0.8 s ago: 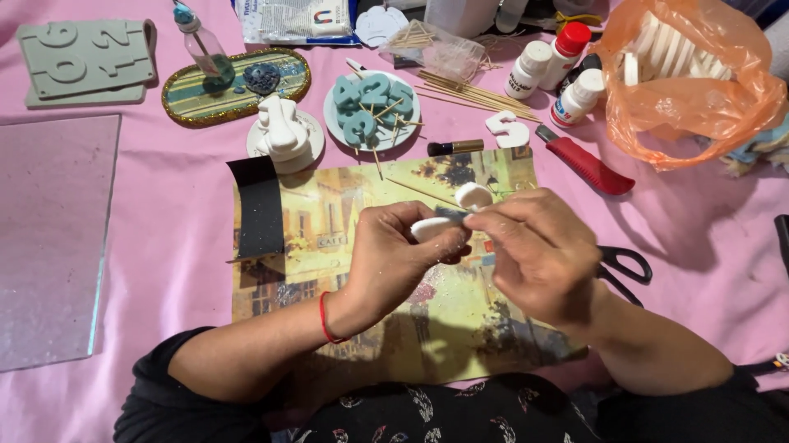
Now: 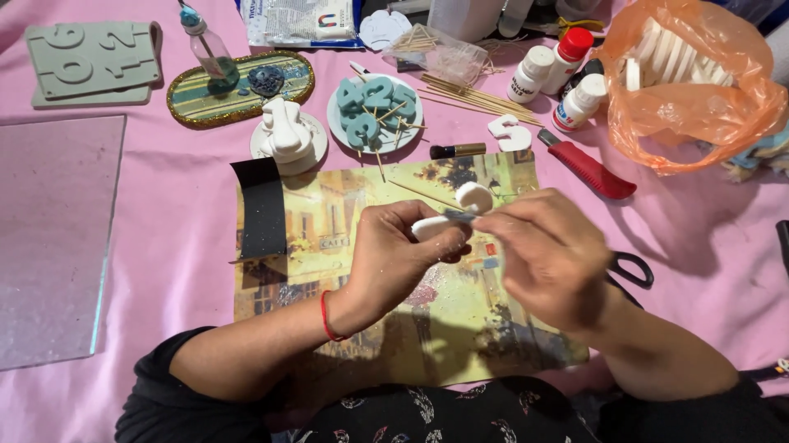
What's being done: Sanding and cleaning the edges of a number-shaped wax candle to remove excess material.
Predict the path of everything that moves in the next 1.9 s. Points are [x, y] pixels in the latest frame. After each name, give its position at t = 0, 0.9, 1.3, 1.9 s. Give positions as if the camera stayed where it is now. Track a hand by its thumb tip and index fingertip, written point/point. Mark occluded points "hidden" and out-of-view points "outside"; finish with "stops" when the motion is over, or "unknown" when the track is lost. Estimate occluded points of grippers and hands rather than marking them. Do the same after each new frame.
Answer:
small dark sandpaper piece: [460, 217] [452, 214] [447, 220] [442, 228]
left hand: [472, 236]/[455, 234] [457, 235]/[449, 239] stops
right hand: [508, 217]/[479, 223] [499, 235]/[475, 209] [490, 228]/[467, 214] [494, 233]/[459, 222]

